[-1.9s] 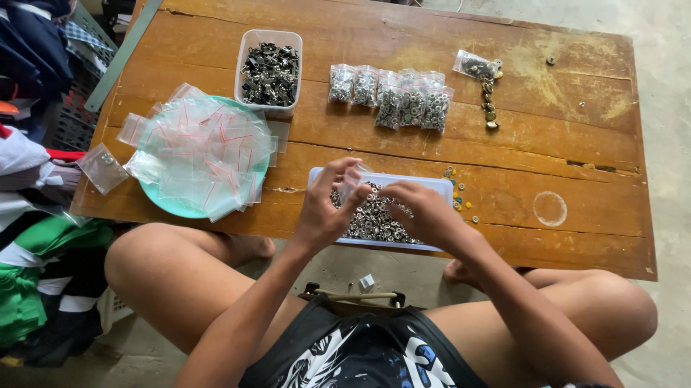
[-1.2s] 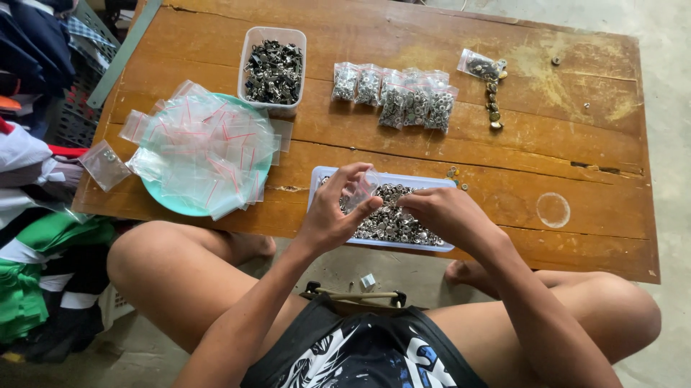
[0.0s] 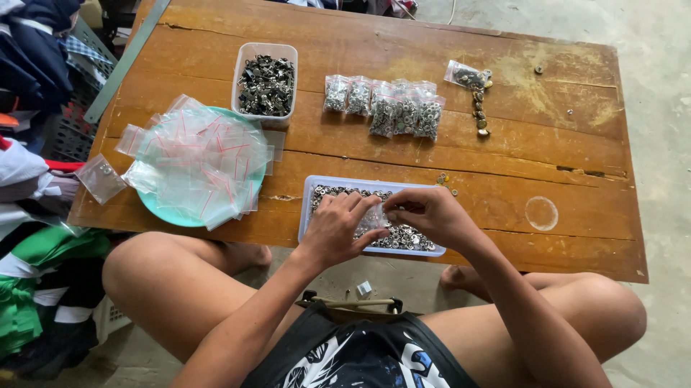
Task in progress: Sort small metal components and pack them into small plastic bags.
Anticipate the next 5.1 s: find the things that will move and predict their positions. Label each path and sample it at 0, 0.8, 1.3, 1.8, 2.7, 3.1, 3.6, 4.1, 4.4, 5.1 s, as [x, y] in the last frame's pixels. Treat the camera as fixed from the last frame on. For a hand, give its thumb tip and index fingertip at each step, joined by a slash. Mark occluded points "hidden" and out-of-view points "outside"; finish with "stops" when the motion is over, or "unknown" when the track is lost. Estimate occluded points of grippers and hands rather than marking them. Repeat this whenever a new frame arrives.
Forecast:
small clear zip bag: [373, 218] [372, 220] [370, 213] [357, 201] [370, 212] stops
left hand: [387, 231]/[380, 198] [389, 233]/[385, 200] [388, 226]/[383, 197] [378, 215]/[365, 177] [386, 227]/[379, 192] [387, 230]/[379, 199] stops
right hand: [392, 215]/[383, 206] [392, 215]/[382, 206] [402, 201]/[395, 195] [380, 229]/[373, 219] [403, 213]/[391, 208] [394, 214]/[383, 201] [389, 224]/[383, 216] [399, 211]/[389, 210] [401, 211]/[389, 204] [405, 195]/[392, 193]

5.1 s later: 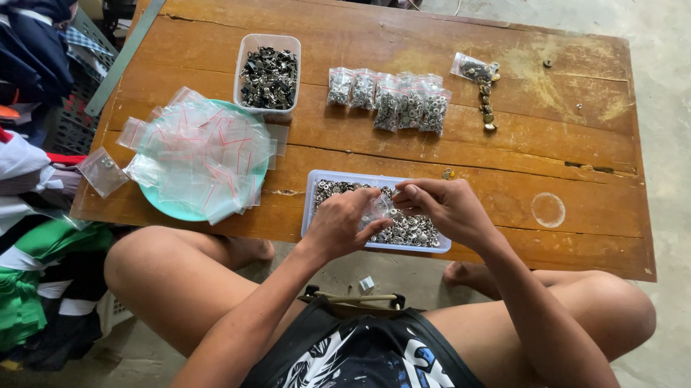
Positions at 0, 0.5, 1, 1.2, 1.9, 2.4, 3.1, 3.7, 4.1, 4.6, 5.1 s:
small clear zip bag: [377, 208] [363, 201] [373, 210] [376, 213] [375, 213] [376, 212] [384, 209] [384, 208] [388, 203] [365, 209] [369, 210]
left hand: [390, 221]/[380, 192] [382, 210]/[368, 187] [388, 223]/[378, 196] [389, 227]/[381, 201] [389, 225]/[378, 201] [393, 229]/[378, 202] [385, 228]/[389, 197] [388, 231]/[383, 218] [388, 220]/[389, 219] [389, 226]/[374, 196] [391, 227]/[386, 198]
right hand: [409, 191]/[396, 188] [384, 223]/[376, 212] [399, 208]/[393, 206] [400, 200]/[390, 194] [402, 207]/[388, 198] [397, 202]/[386, 193] [404, 205]/[395, 201] [406, 202]/[396, 199] [407, 201]/[400, 197] [394, 220]/[378, 218] [399, 216]/[381, 207]

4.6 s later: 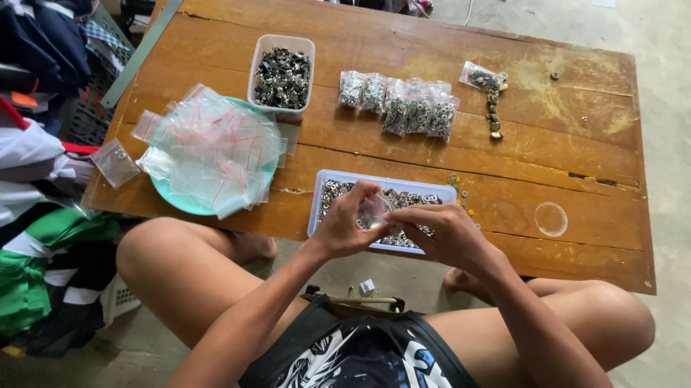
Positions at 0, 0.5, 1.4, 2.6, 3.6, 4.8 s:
left hand: [397, 229]/[383, 199] [398, 230]/[395, 201] [393, 226]/[386, 195] [397, 236]/[395, 208] [395, 226]/[390, 201] [392, 224]/[388, 208]
right hand: [402, 224]/[387, 221] [407, 220]/[390, 210] [403, 222]/[402, 222] [406, 219]/[395, 212] [402, 223]/[397, 224] [412, 210]/[396, 201]

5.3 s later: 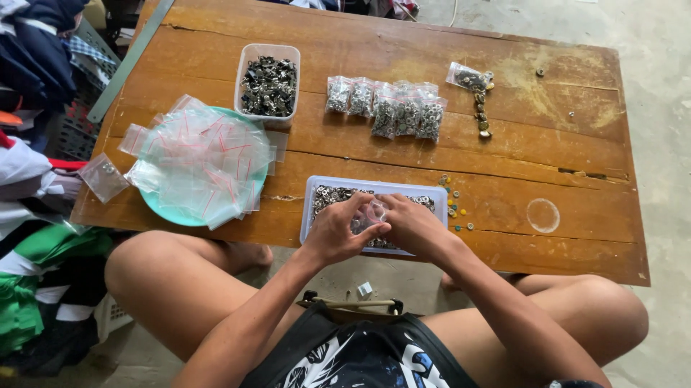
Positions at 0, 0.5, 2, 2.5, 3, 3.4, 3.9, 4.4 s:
right hand: [384, 230]/[369, 212] [390, 219]/[389, 222] [405, 209]/[389, 203] [409, 199]/[399, 191] [398, 220]/[394, 220] [395, 220]/[391, 219] [397, 216]/[389, 211] [399, 212]/[390, 202]

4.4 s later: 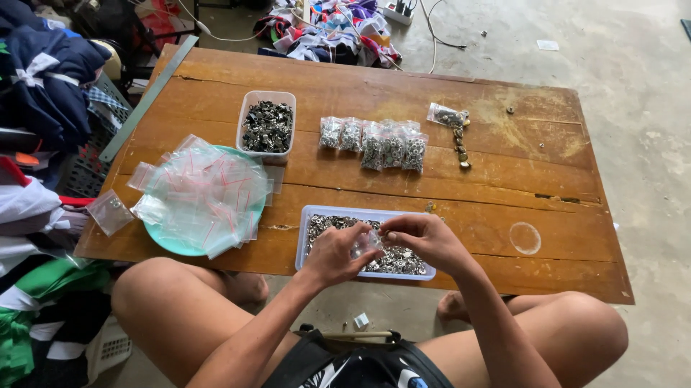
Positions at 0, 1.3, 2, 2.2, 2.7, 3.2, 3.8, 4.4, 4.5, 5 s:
small clear zip bag: [366, 242] [365, 245] [360, 237] stops
left hand: [380, 253]/[374, 237] [382, 253]/[378, 237] [379, 248]/[369, 230] [379, 248]/[369, 230] [381, 251]/[371, 230] [377, 242]/[372, 232] [376, 240]/[365, 223] [378, 242]/[367, 229] [378, 245]/[369, 231] [377, 239]/[369, 231]
right hand: [387, 235]/[379, 226] [386, 240]/[376, 232] [381, 251]/[379, 249] [381, 250]/[379, 246] [388, 234]/[379, 227] [391, 229]/[377, 223] [378, 245]/[377, 245] [386, 234]/[380, 226] [383, 234]/[375, 227] [386, 226]/[380, 220]

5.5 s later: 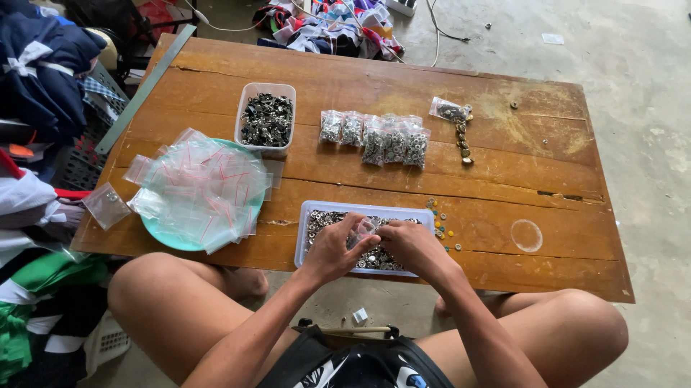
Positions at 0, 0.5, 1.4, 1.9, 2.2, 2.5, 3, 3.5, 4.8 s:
left hand: [379, 238]/[370, 225] [379, 239]/[370, 227] [381, 247]/[372, 229] [378, 238]/[371, 229] [378, 239]/[362, 217] [372, 234]/[367, 225] [376, 240]/[370, 232] [379, 246]/[370, 237] [376, 254]/[373, 245]
right hand: [384, 244]/[377, 239] [387, 238]/[381, 237] [392, 228]/[380, 218] [395, 219]/[389, 211] [384, 241]/[377, 230] [381, 244]/[376, 238] [388, 230]/[383, 220] [381, 234]/[369, 225] [382, 242]/[371, 236]

